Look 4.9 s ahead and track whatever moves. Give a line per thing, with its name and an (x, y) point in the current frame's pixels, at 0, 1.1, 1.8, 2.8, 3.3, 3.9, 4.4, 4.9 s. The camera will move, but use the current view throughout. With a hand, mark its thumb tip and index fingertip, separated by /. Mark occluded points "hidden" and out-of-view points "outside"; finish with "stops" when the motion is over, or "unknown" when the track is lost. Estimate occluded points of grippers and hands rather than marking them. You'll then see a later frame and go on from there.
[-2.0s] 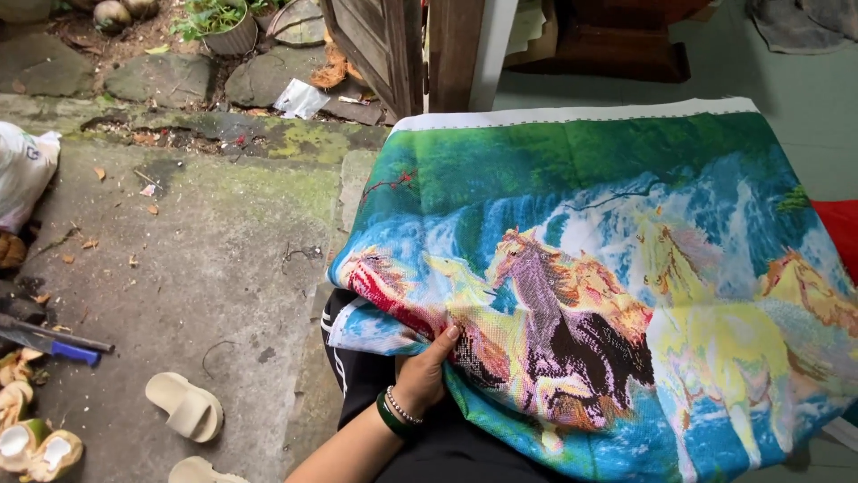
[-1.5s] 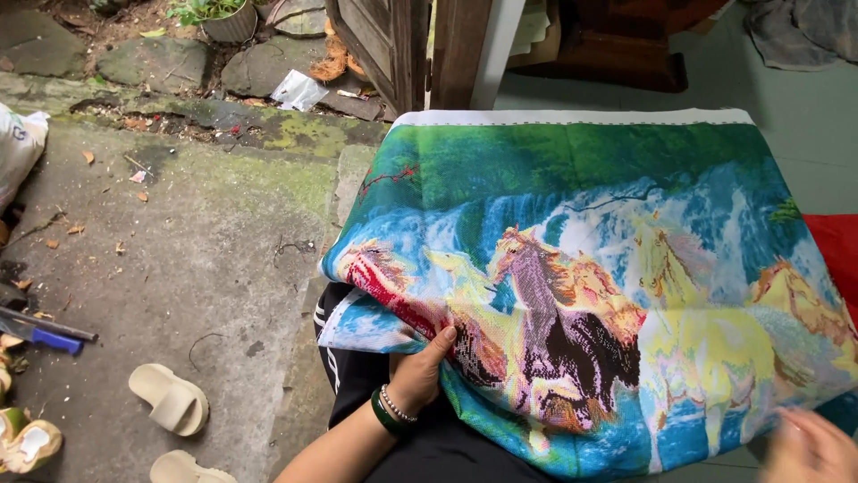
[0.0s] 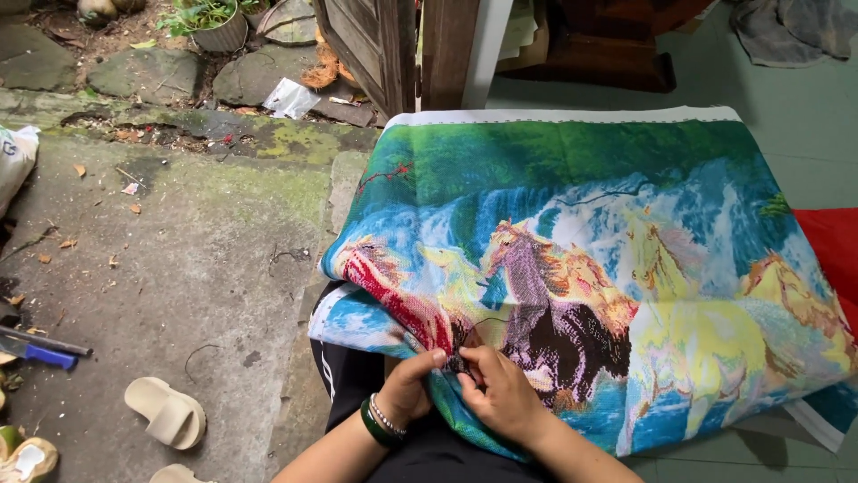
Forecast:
needle with dark thread: (457, 360) (468, 341) stops
left hand: (446, 355)/(464, 334) (452, 336)/(448, 312) (456, 338)/(451, 312) (458, 339)/(461, 321) stops
right hand: (461, 380)/(462, 353) (477, 349)/(471, 343) (475, 345)/(471, 339) (478, 342)/(472, 343) stops

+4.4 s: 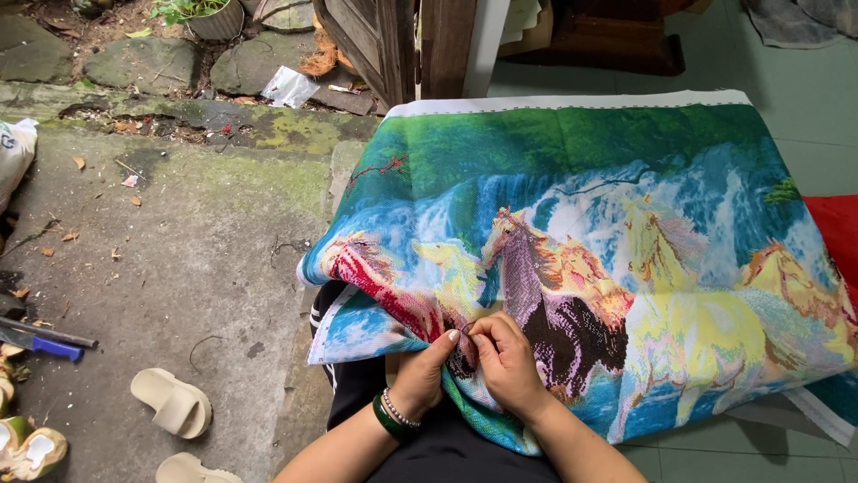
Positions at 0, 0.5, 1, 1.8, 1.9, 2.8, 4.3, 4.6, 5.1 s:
needle with dark thread: (466, 334) (466, 334) (452, 340) (711, 446) (725, 447) (463, 329) (459, 321) stops
right hand: (478, 334)/(472, 335) (474, 333)/(473, 335) (464, 338)/(451, 335) (761, 480)/(761, 465) (777, 464)/(786, 457) (472, 337)/(467, 327) (467, 317)/(462, 322) stops

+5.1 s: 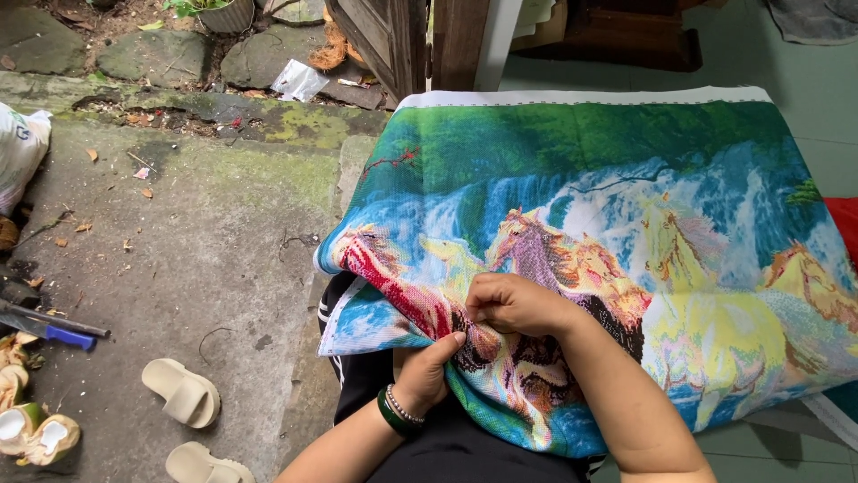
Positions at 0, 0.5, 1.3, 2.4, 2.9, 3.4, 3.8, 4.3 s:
needle with dark thread: (471, 318) (472, 320) (459, 336) hidden (593, 299) (471, 331) stops
right hand: (475, 317)/(473, 321) (474, 318)/(472, 320) (467, 341)/(461, 337) unknown

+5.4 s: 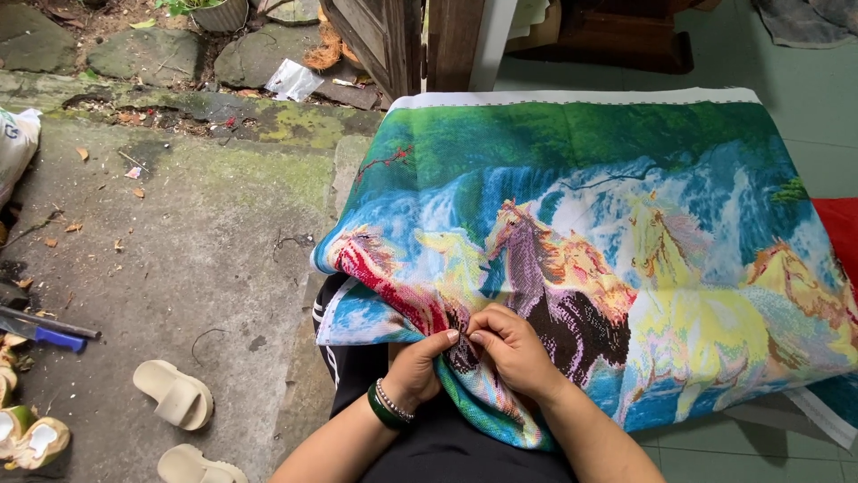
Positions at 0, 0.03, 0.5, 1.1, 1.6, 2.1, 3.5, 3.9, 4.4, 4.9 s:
needle with dark thread: (466, 335) (467, 336) (455, 340) (501, 342) (548, 344) (468, 330) (461, 321) stops
left hand: (457, 335)/(468, 321) (457, 335)/(468, 322) (455, 339)/(467, 323) (456, 333)/(462, 313) (455, 334)/(460, 315) (454, 336)/(458, 312) (458, 337)/(464, 315) (457, 337)/(458, 310) (457, 337)/(453, 308) (457, 338)/(459, 314)
right hand: (471, 332)/(469, 339) (471, 333)/(468, 339) (469, 339)/(450, 323) (635, 479)/(648, 480) (570, 365)/(555, 354) (476, 335)/(467, 326) (466, 316)/(464, 324) stops

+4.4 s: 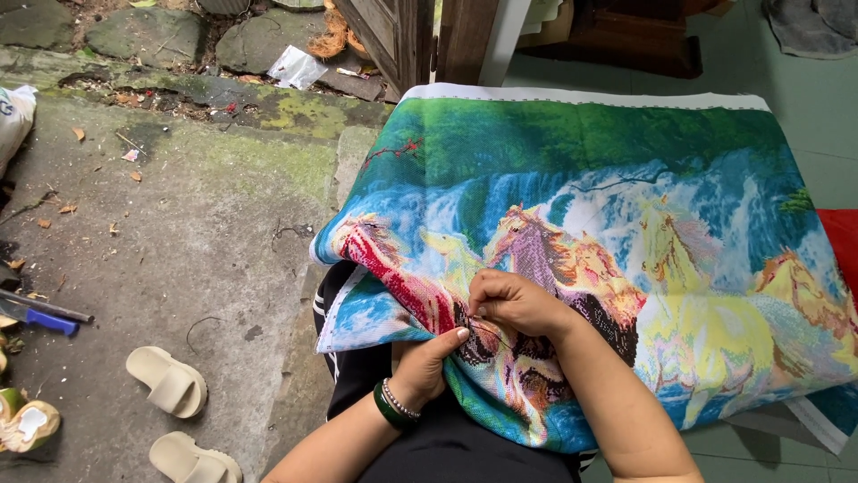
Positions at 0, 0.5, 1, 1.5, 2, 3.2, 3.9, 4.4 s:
needle with dark thread: (473, 317) (474, 318) (471, 317) (462, 334) (586, 440) (474, 330) stops
left hand: (466, 332)/(462, 304) (465, 334)/(467, 310) (465, 331)/(468, 309) (462, 331)/(476, 318) (462, 330)/(466, 309) (462, 332)/(471, 315) stops
right hand: (473, 310)/(470, 314) (472, 310)/(470, 316) (472, 310)/(471, 312) (475, 336)/(465, 332) outside (484, 339)/(477, 329) (484, 330)/(480, 333) (482, 332)/(477, 335)

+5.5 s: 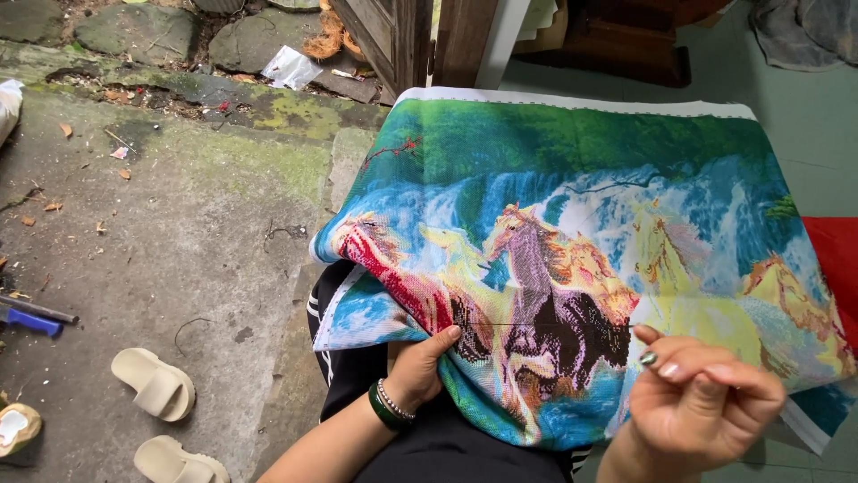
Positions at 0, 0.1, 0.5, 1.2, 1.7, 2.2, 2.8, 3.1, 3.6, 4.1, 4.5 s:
needle with dark thread: (643, 353) (659, 336) (485, 329) (474, 328) (474, 332) (474, 333) (521, 350) (671, 339) (477, 339) (474, 332) (473, 330)
right hand: (706, 372)/(710, 374) (713, 351)/(719, 356) (504, 342)/(491, 328) (481, 333)/(473, 329) (479, 330)/(475, 332) (484, 332)/(478, 323) (578, 355)/(573, 351) (726, 349)/(732, 355) (487, 348)/(480, 338) (480, 337)/(474, 330) (478, 333)/(476, 334)

